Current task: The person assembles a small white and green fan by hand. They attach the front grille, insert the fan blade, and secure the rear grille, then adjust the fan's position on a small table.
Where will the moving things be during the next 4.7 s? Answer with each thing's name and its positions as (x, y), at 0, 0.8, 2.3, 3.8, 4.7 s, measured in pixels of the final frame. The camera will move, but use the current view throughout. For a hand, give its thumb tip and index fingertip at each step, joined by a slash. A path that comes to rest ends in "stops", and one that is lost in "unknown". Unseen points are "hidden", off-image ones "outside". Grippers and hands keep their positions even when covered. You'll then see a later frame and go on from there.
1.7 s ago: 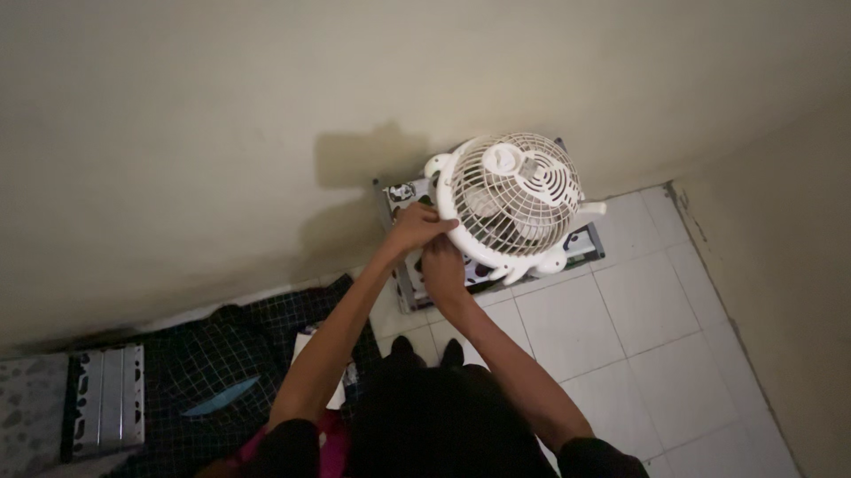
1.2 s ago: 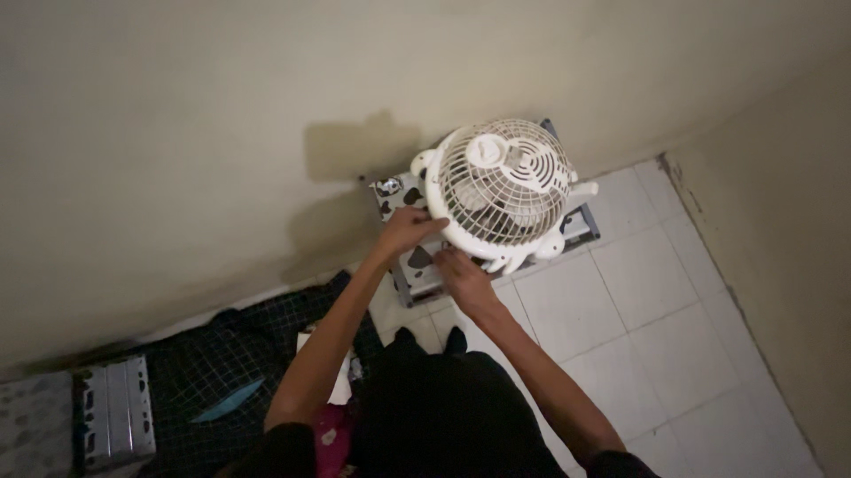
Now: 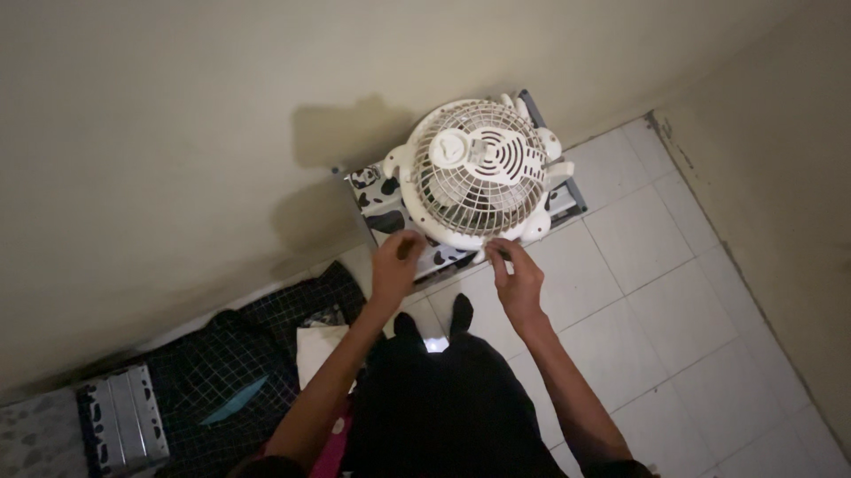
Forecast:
black-handled screwdriver: (404, 247) (411, 241) (474, 265) (501, 209) (501, 231)
left hand: (421, 245)/(421, 242) (426, 223)/(425, 221) (486, 266)/(483, 258) (514, 238)/(509, 226) (502, 248)/(501, 231)
right hand: (490, 252)/(497, 241) (500, 255)/(502, 246) (547, 248)/(547, 241) (528, 256)/(519, 252) (507, 253)/(504, 243)

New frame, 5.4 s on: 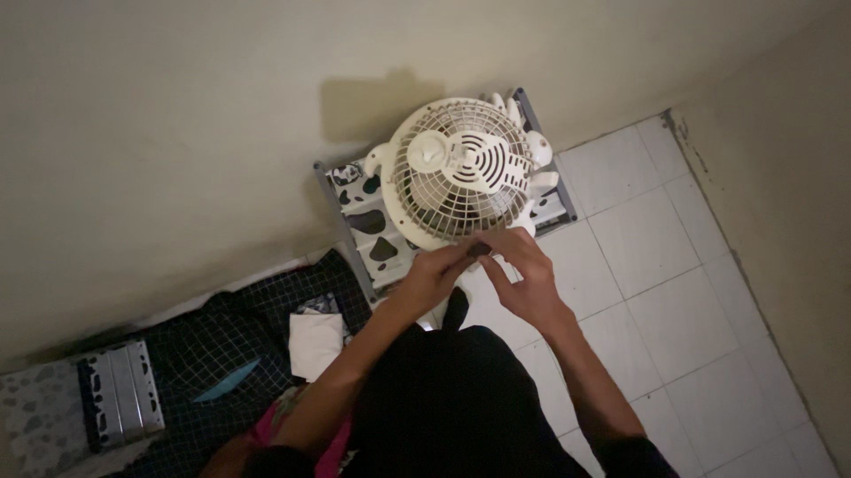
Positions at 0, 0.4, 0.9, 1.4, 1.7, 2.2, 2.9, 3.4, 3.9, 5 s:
left hand: (473, 261)/(479, 237) (467, 270)/(472, 237) (467, 267)/(470, 240) (469, 268)/(470, 244) (463, 265)/(467, 247) (460, 263)/(465, 249) (463, 264)/(467, 251) (466, 266)/(470, 251) (470, 265)/(476, 248) (467, 266)/(468, 244)
right hand: (481, 257)/(480, 232) (458, 263)/(475, 237) (465, 261)/(477, 235) (461, 266)/(476, 235) (464, 265)/(470, 238) (463, 267)/(465, 238) (464, 262)/(465, 235) (469, 264)/(468, 235) (468, 266)/(462, 239) (464, 254)/(479, 234)

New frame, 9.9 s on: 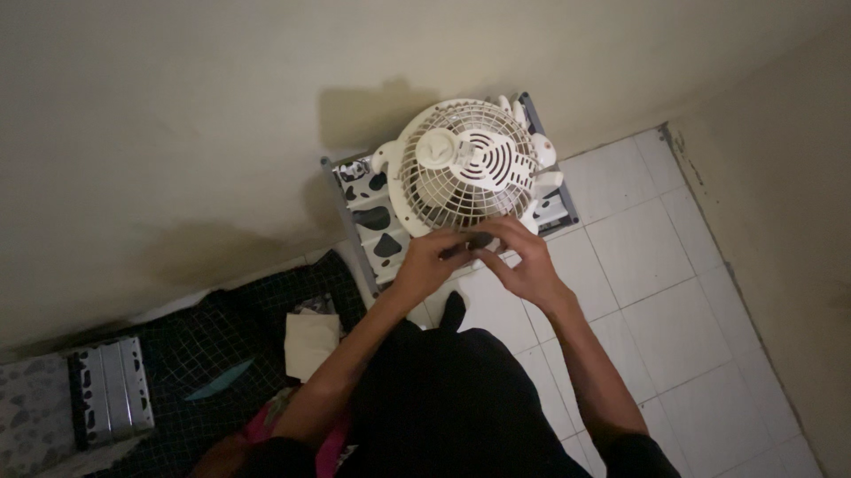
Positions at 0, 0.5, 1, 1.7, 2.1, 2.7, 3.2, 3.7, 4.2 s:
black-handled screwdriver: (479, 240) (482, 242) (486, 244) stops
left hand: (474, 258)/(480, 234) (475, 257)/(475, 235) (474, 259)/(476, 236) (433, 254)/(442, 242) (396, 252)/(410, 232) (408, 235)/(411, 222) (405, 246)/(415, 227) (416, 244)/(418, 231) (408, 239)/(413, 238)

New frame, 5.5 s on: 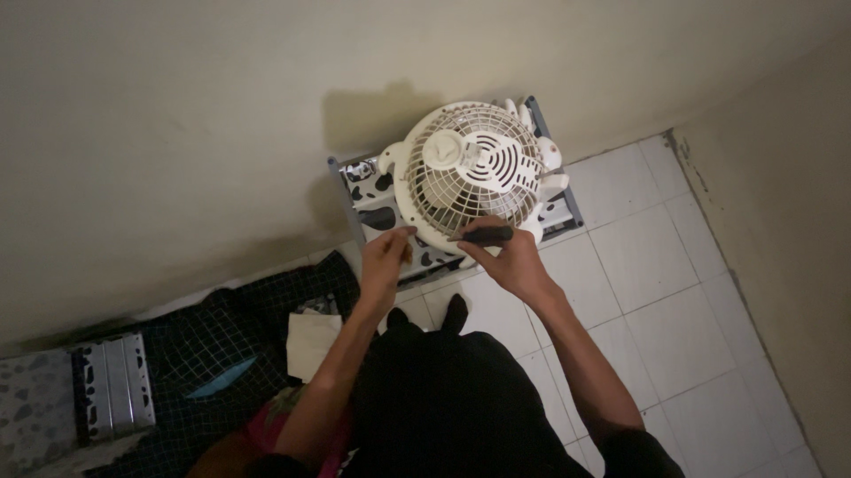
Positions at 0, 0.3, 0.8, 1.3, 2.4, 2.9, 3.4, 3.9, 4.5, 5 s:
black-handled screwdriver: (485, 235) (485, 235) (483, 233) (479, 233) (443, 229) (433, 224) (428, 221) (421, 222) (415, 216) (413, 211)
left hand: (403, 232)/(417, 233) (404, 232)/(413, 229) (402, 230)/(411, 226) (406, 231)/(412, 224) (400, 230)/(406, 225) (401, 232)/(404, 223) (398, 233)/(400, 226) (401, 232)/(404, 225) (403, 233)/(402, 224) (404, 231)/(394, 218)
right hand: (461, 247)/(465, 232) (462, 248)/(466, 230) (458, 245)/(461, 229) (454, 245)/(459, 229) (423, 238)/(425, 221) (414, 234)/(416, 217) (411, 231)/(412, 215) (409, 236)/(408, 217) stops

